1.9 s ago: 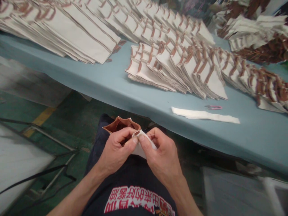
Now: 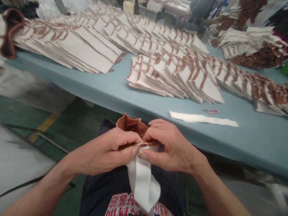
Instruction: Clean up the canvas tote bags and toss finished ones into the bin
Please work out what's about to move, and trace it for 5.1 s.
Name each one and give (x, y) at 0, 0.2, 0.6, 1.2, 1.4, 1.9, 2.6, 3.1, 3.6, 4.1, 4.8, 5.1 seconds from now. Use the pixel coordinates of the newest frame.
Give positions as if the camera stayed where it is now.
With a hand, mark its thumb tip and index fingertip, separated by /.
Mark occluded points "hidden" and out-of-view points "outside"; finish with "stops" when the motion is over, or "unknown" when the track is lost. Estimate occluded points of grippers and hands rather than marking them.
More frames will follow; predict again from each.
white canvas tote bag with brown lining: (140, 159) (138, 160) (136, 156) (138, 160) (139, 160) (135, 163) (133, 163) (139, 163) (145, 160) (142, 168) (125, 180) (124, 159)
left hand: (139, 149)/(139, 161) (134, 147)/(136, 158) (130, 138)/(132, 141) (127, 143)/(139, 146) (128, 146)/(140, 147) (127, 145)/(134, 144) (129, 148)/(127, 144) (148, 139)/(132, 154) (148, 143)/(127, 151) (146, 162)/(122, 162) (115, 179)/(94, 193) (110, 145)/(93, 161)
right hand: (136, 151)/(148, 151) (134, 150)/(151, 152) (137, 139)/(143, 143) (140, 145)/(144, 149) (141, 146)/(143, 149) (141, 148)/(143, 151) (142, 151)/(140, 157) (150, 146)/(153, 155) (146, 147)/(156, 157) (148, 159)/(144, 167) (149, 150)/(145, 155) (146, 140)/(143, 144)

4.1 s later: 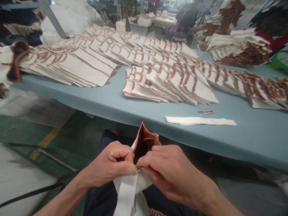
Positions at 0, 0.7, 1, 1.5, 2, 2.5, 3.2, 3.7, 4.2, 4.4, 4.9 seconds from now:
white canvas tote bag with brown lining: (137, 177) (122, 191) (122, 169) (138, 172) (143, 170) (144, 172) (144, 171) (140, 173) (139, 176) (139, 180) (137, 180)
left hand: (140, 171)/(119, 173) (112, 191)/(92, 207) (107, 157)/(91, 173) (133, 149)/(136, 148) (136, 153)/(137, 164) (146, 143)/(141, 155) (145, 143)/(142, 154) (141, 147)/(141, 157) (141, 151)/(139, 160) (140, 155)/(137, 160) (138, 156)/(138, 159)
right hand: (142, 168)/(140, 176) (144, 158)/(142, 163) (142, 148)/(140, 152) (153, 148)/(154, 157) (155, 148)/(156, 158) (153, 153)/(156, 151) (153, 151)/(154, 151) (151, 150)/(153, 154) (151, 152)/(153, 157) (150, 153)/(152, 160) (147, 153)/(150, 159)

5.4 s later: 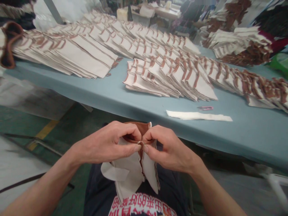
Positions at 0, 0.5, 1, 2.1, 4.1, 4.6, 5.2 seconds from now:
white canvas tote bag with brown lining: (135, 163) (134, 162) (135, 162) (131, 165) (149, 167) (150, 168) (144, 170)
left hand: (136, 144)/(136, 149) (128, 143)/(134, 146) (130, 141)/(131, 148) (127, 142)/(125, 150) (141, 141)/(137, 146) (139, 141)/(141, 145) (136, 139)/(135, 146)
right hand: (146, 144)/(148, 149) (146, 144)/(149, 149) (143, 145)/(145, 148) (139, 144)/(141, 150) (148, 143)/(154, 146) (148, 144)/(153, 148) (156, 147)/(151, 153)

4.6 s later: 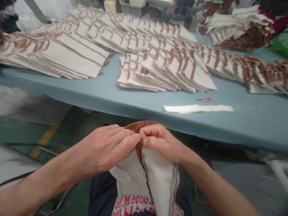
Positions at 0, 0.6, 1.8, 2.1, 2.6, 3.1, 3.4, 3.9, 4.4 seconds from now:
white canvas tote bag with brown lining: (146, 171) (141, 174) (149, 181) (145, 174) (142, 179) (144, 179) (146, 177) (151, 182) (150, 181)
left hand: (132, 144)/(136, 147) (131, 141)/(130, 148) (152, 163)/(136, 164) (140, 138)/(136, 154) (149, 154)/(139, 159) (141, 151)/(127, 165) (144, 161)/(125, 168) (147, 149)/(135, 165) (146, 154)/(132, 165)
right hand: (143, 145)/(149, 148) (151, 148)/(147, 154) (150, 164)/(168, 163) (150, 151)/(166, 154) (156, 158)/(171, 161) (149, 147)/(163, 159) (145, 146)/(156, 164) (151, 152)/(167, 159) (146, 157)/(162, 162)

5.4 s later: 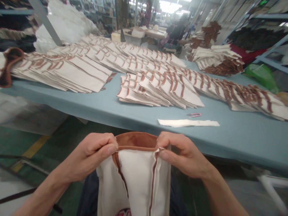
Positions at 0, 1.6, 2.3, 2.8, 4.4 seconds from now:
white canvas tote bag with brown lining: (135, 177) (139, 171) (134, 173) (139, 177) (134, 153)
left hand: (114, 144)/(105, 159) (132, 152)/(134, 156) (126, 150)/(125, 156) (126, 152)/(130, 160) unknown
right hand: (158, 153)/(159, 158) (140, 150)/(146, 154) (137, 152)/(141, 154) (138, 157)/(145, 156) (133, 177)/(138, 179)

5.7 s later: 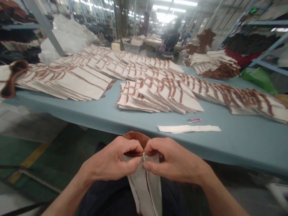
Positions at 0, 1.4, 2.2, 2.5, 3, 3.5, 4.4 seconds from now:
white canvas tote bag with brown lining: (144, 177) (139, 184) (142, 177) (142, 180) (141, 182) (144, 181) (141, 182)
left hand: (136, 157)/(138, 164) (138, 171)/(131, 177) (138, 167)/(138, 176) (137, 164)/(136, 172) (144, 171)/(139, 176) (139, 169)/(139, 180) (138, 169)/(139, 178)
right hand: (146, 165)/(148, 160) (141, 170)/(143, 172) (148, 165)/(147, 171) (147, 165)/(146, 169) (145, 172)/(146, 177) (147, 167)/(148, 177) (145, 171)/(145, 176)

